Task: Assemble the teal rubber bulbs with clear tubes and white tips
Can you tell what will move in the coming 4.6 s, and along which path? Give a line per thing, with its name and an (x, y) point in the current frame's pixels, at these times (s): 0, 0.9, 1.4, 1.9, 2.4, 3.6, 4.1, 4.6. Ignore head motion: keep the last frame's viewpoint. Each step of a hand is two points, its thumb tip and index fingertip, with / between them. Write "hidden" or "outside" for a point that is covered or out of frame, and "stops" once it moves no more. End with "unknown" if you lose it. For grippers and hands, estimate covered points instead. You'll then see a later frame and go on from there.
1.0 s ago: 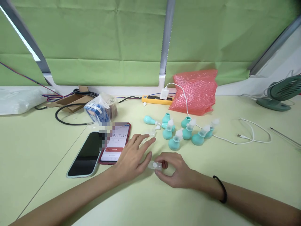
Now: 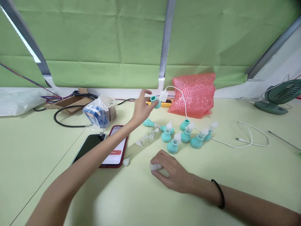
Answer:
clear plastic tube: (156, 166) (162, 163) (162, 164) (162, 167) (159, 167) (160, 178) (158, 173) (158, 171)
teal rubber bulb: (156, 102) (151, 168) (151, 171) (149, 174) (146, 172) (150, 181) (148, 177) (145, 174)
left hand: (159, 104)/(156, 98) (156, 170)/(158, 166) (161, 172)/(160, 170) (159, 173)/(161, 171) (157, 174)/(157, 170) (156, 178)/(154, 180) (158, 179)/(158, 175) (155, 178)/(155, 174)
right hand: (155, 171)/(153, 168) (162, 161)/(160, 162) (159, 165)/(162, 165) (161, 167)/(160, 168) (159, 171)/(159, 167) (155, 172)/(170, 183) (161, 166)/(162, 170) (162, 177)/(155, 169)

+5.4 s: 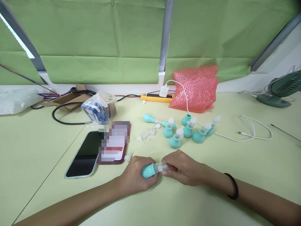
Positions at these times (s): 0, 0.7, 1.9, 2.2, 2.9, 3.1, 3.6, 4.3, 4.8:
clear plastic tube: (161, 167) (161, 168) (163, 172) (166, 177) (167, 171) (166, 169) (165, 170) (160, 168) (162, 165)
teal rubber bulb: (149, 171) (149, 173) (151, 176) (150, 177) (156, 175) (157, 177) (157, 177) (158, 175) (167, 174)
white nozzle tip: (127, 158) (127, 158) (127, 158) hidden hidden hidden hidden (149, 150) (153, 158)
left hand: (155, 173)/(155, 176) (156, 174)/(157, 173) (155, 182)/(160, 170) (144, 151)/(139, 147) (129, 153)/(132, 158) (127, 155)/(135, 159) (148, 152)/(154, 154) (149, 151)/(151, 148) (151, 153)/(154, 146)
right hand: (163, 173)/(169, 173) (161, 171)/(173, 174) (161, 179)/(167, 180) (164, 182)/(174, 184) (167, 176)/(170, 178) (167, 174)/(168, 175) (165, 177)/(161, 174) (161, 177)/(160, 169) (165, 173)/(162, 166)

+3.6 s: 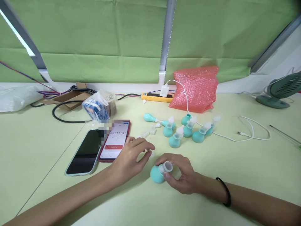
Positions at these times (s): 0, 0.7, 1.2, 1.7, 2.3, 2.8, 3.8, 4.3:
clear plastic tube: (166, 168) (161, 166) (162, 163) (164, 162) (161, 161) (160, 158) (158, 154) (158, 157)
teal rubber bulb: (157, 175) (159, 172) (167, 172) (172, 170) (171, 166) (173, 164) (170, 161) (171, 165)
white nozzle tip: hidden (149, 148) (153, 155) (156, 156) (155, 154) (154, 152) (151, 148) (151, 152)
left hand: (149, 150)/(154, 152) (150, 149)/(152, 146) (151, 150)/(154, 144) (151, 161)/(157, 162) (154, 150)/(153, 150) (151, 146)/(152, 147) (152, 149)/(152, 148) (153, 152)/(155, 154)
right hand: (165, 174)/(162, 171) (161, 175)/(160, 166) (165, 171)/(162, 163) (167, 170)/(165, 162) (165, 167)/(161, 161) (165, 163)/(163, 160) (162, 159)/(159, 155) (162, 163)/(160, 155)

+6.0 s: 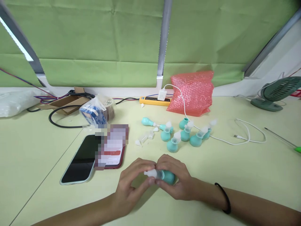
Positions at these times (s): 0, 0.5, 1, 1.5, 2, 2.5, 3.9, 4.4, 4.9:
clear plastic tube: (159, 175) (180, 147) (193, 141) (189, 141) stops
teal rubber bulb: (169, 178) (184, 158) (186, 148) stops
white nozzle tip: (151, 173) (178, 139) (199, 139) (195, 138) stops
clear plastic tube: (143, 139) (143, 139) (143, 139) (143, 143) (145, 142) (146, 142) (155, 165) stops
left hand: (152, 178)/(156, 168) (152, 179)/(161, 171) (134, 154)/(146, 148) (145, 152)/(149, 145) (144, 153)/(148, 154) (148, 146)/(149, 146) (153, 168)/(159, 162) (154, 172)/(158, 159) (154, 171)/(157, 163)
right hand: (157, 181)/(157, 174) (179, 149)/(179, 141) (194, 143)/(191, 141) (193, 141)/(191, 138) (190, 140)/(191, 135) (191, 136)/(194, 130) (161, 168)/(159, 167) (163, 165)/(160, 165) (162, 169)/(157, 166)

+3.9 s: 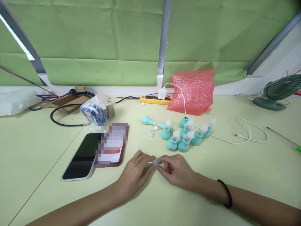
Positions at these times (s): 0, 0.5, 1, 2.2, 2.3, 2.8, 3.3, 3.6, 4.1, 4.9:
clear plastic tube: (153, 163) (152, 166) (152, 165) (153, 165) (154, 165) (159, 167) (157, 167) (157, 170) (157, 172) (152, 169)
left hand: (152, 166)/(157, 160) (152, 170)/(157, 157) (153, 169)/(155, 161) (154, 169)/(156, 164) (154, 168)/(156, 164) (153, 173)/(156, 171) (156, 179)/(159, 162) (159, 176)/(159, 170) (159, 181)/(158, 172) (155, 175)/(157, 168)
right hand: (159, 166)/(157, 165) (161, 163)/(158, 163) (160, 167)/(155, 164) (162, 166)/(156, 159) (162, 167)/(156, 159) (160, 174)/(156, 154) (160, 173)/(158, 167) (159, 177)/(157, 169) (160, 178)/(158, 170) (189, 111)/(190, 108)

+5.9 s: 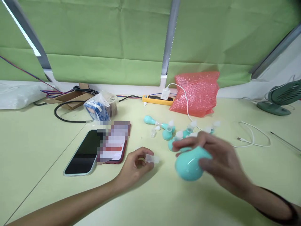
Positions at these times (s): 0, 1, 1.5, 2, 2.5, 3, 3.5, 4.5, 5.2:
clear plastic tube: (152, 159) (158, 168) (159, 171) (159, 174) (160, 177) (160, 178) (164, 169) (165, 164) (165, 168)
teal rubber bulb: (192, 164) (175, 170) (174, 175) (174, 175) (173, 177) (174, 178) (172, 174) (179, 173) (180, 177)
white nozzle tip: (139, 149) (139, 149) (139, 149) (139, 149) (139, 149) (139, 149) (144, 152) (157, 158) (156, 165)
left hand: (154, 164)/(154, 158) (159, 174)/(160, 166) (161, 176)/(161, 172) (160, 180)/(162, 176) (156, 183)/(163, 179) (157, 184)/(163, 181) (148, 156)/(152, 151) (158, 161)/(158, 158) (158, 166)/(157, 168)
right hand: (195, 161)/(197, 154) (169, 170)/(168, 166) (171, 171)/(166, 170) (170, 175)/(165, 173) (170, 180)/(164, 177) (166, 181)/(163, 176) (166, 177)/(166, 169) (168, 172)/(170, 166) (168, 175)/(170, 167)

